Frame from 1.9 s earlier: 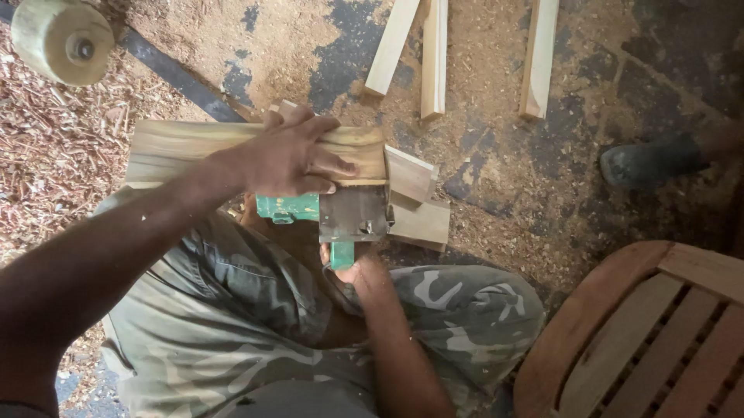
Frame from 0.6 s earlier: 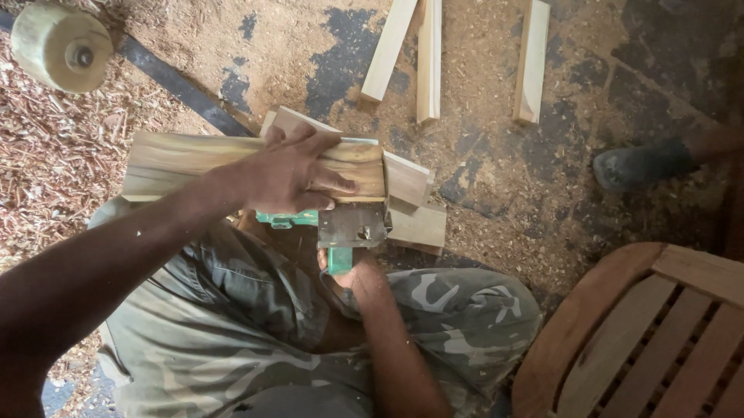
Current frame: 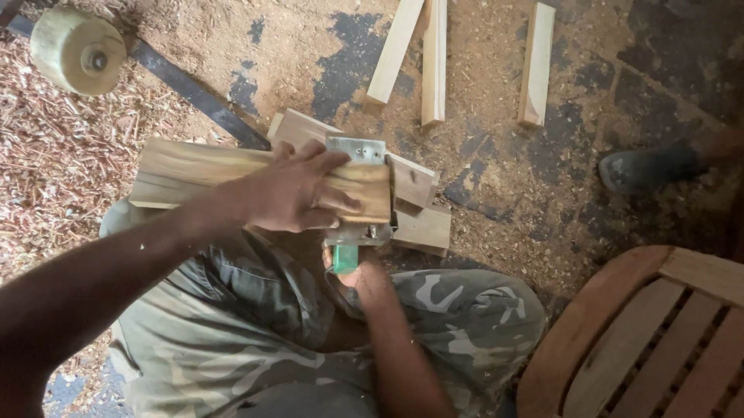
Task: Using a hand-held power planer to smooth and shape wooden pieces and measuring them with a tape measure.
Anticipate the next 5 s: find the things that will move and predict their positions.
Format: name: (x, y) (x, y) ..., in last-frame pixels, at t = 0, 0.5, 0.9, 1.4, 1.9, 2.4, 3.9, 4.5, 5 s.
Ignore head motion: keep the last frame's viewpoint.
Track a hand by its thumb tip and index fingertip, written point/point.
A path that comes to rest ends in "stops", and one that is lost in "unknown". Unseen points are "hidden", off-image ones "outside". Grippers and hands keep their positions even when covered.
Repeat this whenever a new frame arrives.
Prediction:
green hand-held power saw: (346, 236) (404, 220) (511, 267) (509, 256) (403, 232) (321, 228) (319, 233) stops
streaky yellow-grey plank: (258, 182) (221, 92) (200, 68) stops
pinkish plank with pale edge: (405, 178) (405, 178) (342, 171) (323, 115) (300, 116) (261, 147) (265, 156) (263, 158) (265, 166)
left hand: (335, 230)/(362, 211) (291, 118)/(313, 93) (362, 212)/(384, 168) (352, 135)/(394, 99) (362, 158)/(389, 107) (316, 180)/(337, 153) (309, 188)/(326, 163) (309, 193)/(326, 169) (311, 203)/(331, 178)
right hand: (344, 221)/(333, 230) (390, 246)/(381, 252) (478, 284)/(456, 292) (475, 275)/(455, 280) (390, 260)/(374, 264) (339, 259)/(319, 270) (334, 253)/(319, 264) (329, 260)/(317, 268) (335, 255)/(317, 267)

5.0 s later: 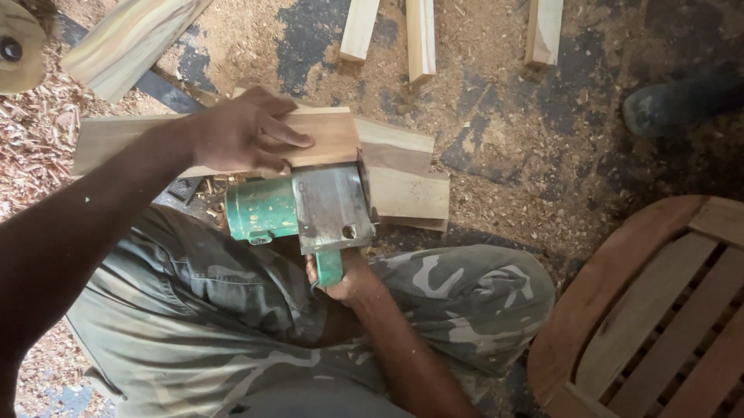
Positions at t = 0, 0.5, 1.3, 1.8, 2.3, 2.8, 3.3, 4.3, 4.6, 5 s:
green hand-held power saw: (308, 209) (308, 214) (316, 226) (320, 224) (334, 196) (330, 201) (317, 199) stops
pinkish plank with pale edge: (217, 142) (221, 155) (233, 172) (233, 173) (178, 69) (176, 90) (221, 121) (235, 124) stops
left hand: (287, 176)/(306, 145) (289, 187)/(308, 161) (299, 210)/(324, 180) (297, 215)/(325, 185) (136, 36)/(67, 12) (247, 126)/(272, 90) (306, 149)/(318, 121) (317, 154)/(329, 127) (317, 159)/(330, 130) (318, 161)/(331, 132)

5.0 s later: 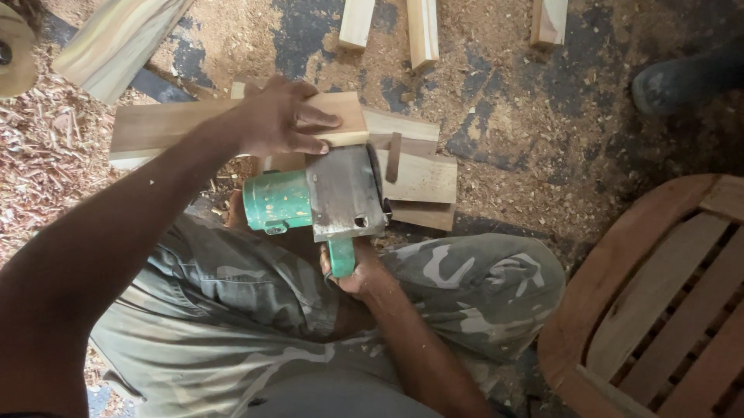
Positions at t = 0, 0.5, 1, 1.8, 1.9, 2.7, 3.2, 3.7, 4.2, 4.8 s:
green hand-held power saw: (322, 199) (322, 199) (321, 201) (322, 205) (322, 204) (323, 208) (324, 211) (326, 217) (337, 189) (343, 189)
pinkish plank with pale edge: (239, 128) (240, 132) (240, 136) (244, 143) (244, 144) (250, 154) (252, 159) (254, 167) (217, 110) (126, 10)
pale plank with brown patch: (381, 128) (381, 128) (381, 128) (381, 128) (381, 128) (381, 128) (381, 128) (381, 128) (381, 128) (327, 108)
left hand: (324, 156)/(336, 125) (324, 158)/(335, 129) (313, 166)/(328, 161) (330, 172)/(342, 146) (332, 174)/(345, 148) (336, 186)/(348, 158) (339, 190)/(350, 164) (343, 203)/(355, 175) (296, 139)/(312, 104) (309, 132)/(315, 88)

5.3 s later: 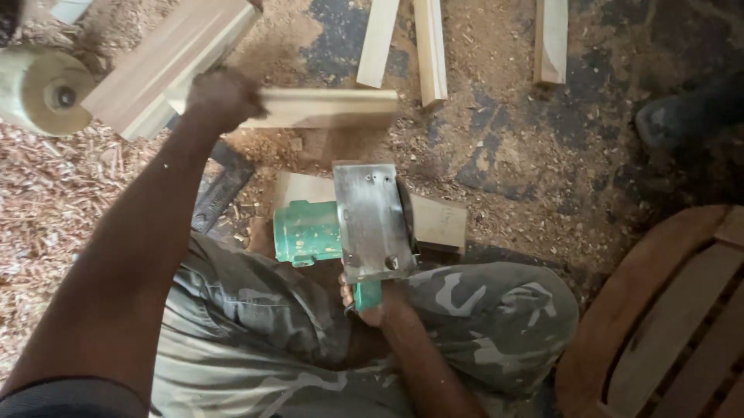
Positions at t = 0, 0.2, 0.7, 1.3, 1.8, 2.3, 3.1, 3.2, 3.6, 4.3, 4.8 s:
green hand-held power saw: (352, 228) (353, 229) (349, 229) (338, 228) (338, 229) (338, 231) (339, 236) (340, 236) (341, 240) (341, 243) (342, 247)
pale plank with brown patch: (285, 108) (289, 92) (286, 109) (280, 166) (288, 172) (288, 175) (291, 186) (293, 187) (298, 195) (303, 203) (310, 211)
left hand: (261, 117)/(259, 103) (312, 129)/(322, 68) (332, 129)/(348, 95) (319, 177)/(343, 150) (319, 184)/(341, 153) (321, 188)/(342, 158) (320, 199)/(346, 170) (320, 199)/(345, 171) (321, 212)/(349, 179) (326, 224)/(352, 191) (329, 234)/(355, 200)
right hand: (373, 258)/(346, 262) (370, 261)/(347, 265) (372, 266)/(348, 271) (353, 258)/(344, 263) (354, 256)/(343, 260) (356, 254)/(342, 260) stops

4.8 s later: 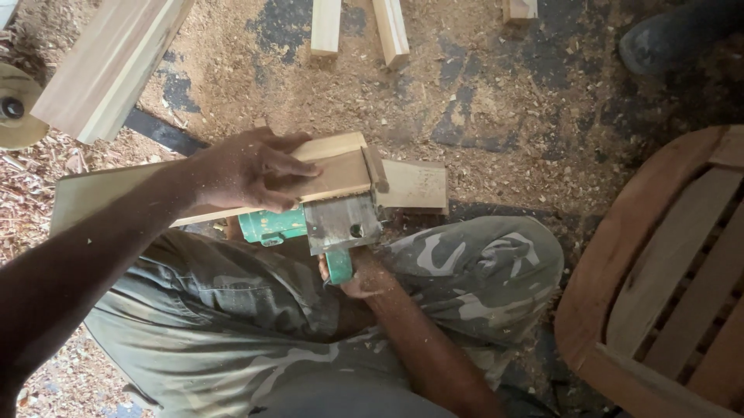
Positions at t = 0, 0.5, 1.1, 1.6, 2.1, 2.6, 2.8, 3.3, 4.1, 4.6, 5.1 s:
green hand-held power saw: (321, 224) (324, 226) (319, 209) (343, 194) (335, 201) (321, 202) (320, 202) (319, 206) (318, 208) (318, 209) (320, 216)
pale plank with brown patch: (214, 186) (216, 189) (187, 153) (179, 91) (174, 101) (204, 140) (206, 141) (206, 144) (201, 154) (202, 162) (206, 175)
left hand: (294, 212)/(318, 173) (295, 221)/(321, 181) (274, 175)/(272, 171) (124, 49)/(37, 36) (248, 124)/(266, 79) (293, 157)/(310, 126) (295, 157)/(312, 128) (294, 163)/(310, 133) (289, 170)/(308, 137) (292, 179)/(308, 147) (297, 195)/(314, 164)
right hand: (337, 224)/(320, 238) (331, 226)/(319, 235) (341, 232)/(326, 238) (345, 233)/(336, 241) (360, 231)/(337, 243) (338, 229)/(329, 237) (339, 228)/(329, 238) (334, 230)/(327, 239) (336, 230)/(325, 242) (328, 245)/(321, 249) (339, 232)/(325, 244)

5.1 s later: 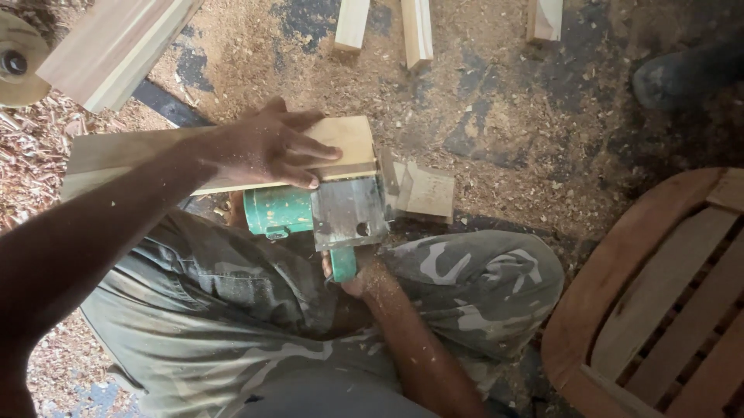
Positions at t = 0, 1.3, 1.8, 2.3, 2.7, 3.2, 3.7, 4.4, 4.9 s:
green hand-held power saw: (325, 212) (330, 223) (334, 187) (400, 183) (377, 178) (377, 179) (366, 193) (330, 196) (336, 195)
pale plank with brown patch: (221, 159) (228, 173) (183, 47) (188, 13) stops
plain cream plank: (424, 192) (424, 192) (424, 192) (290, 187) outside (173, 66) (233, 69) (229, 111) (227, 119)
left hand: (314, 191)/(332, 161) (321, 215)/(343, 184) (250, 87)/(263, 39) (305, 200)/(332, 136) (215, 90)/(140, 14) (241, 97)/(235, 25) (293, 79)/(301, 36) (316, 144)/(334, 111) (314, 150)/(332, 117)
right hand: (343, 231)/(327, 242) (332, 234)/(322, 241) (356, 224)/(330, 233) (384, 209)/(367, 218) (380, 216)/(358, 225) (407, 234)/(363, 219) (407, 250)/(362, 241) (354, 226)/(335, 234) (345, 237)/(333, 240)

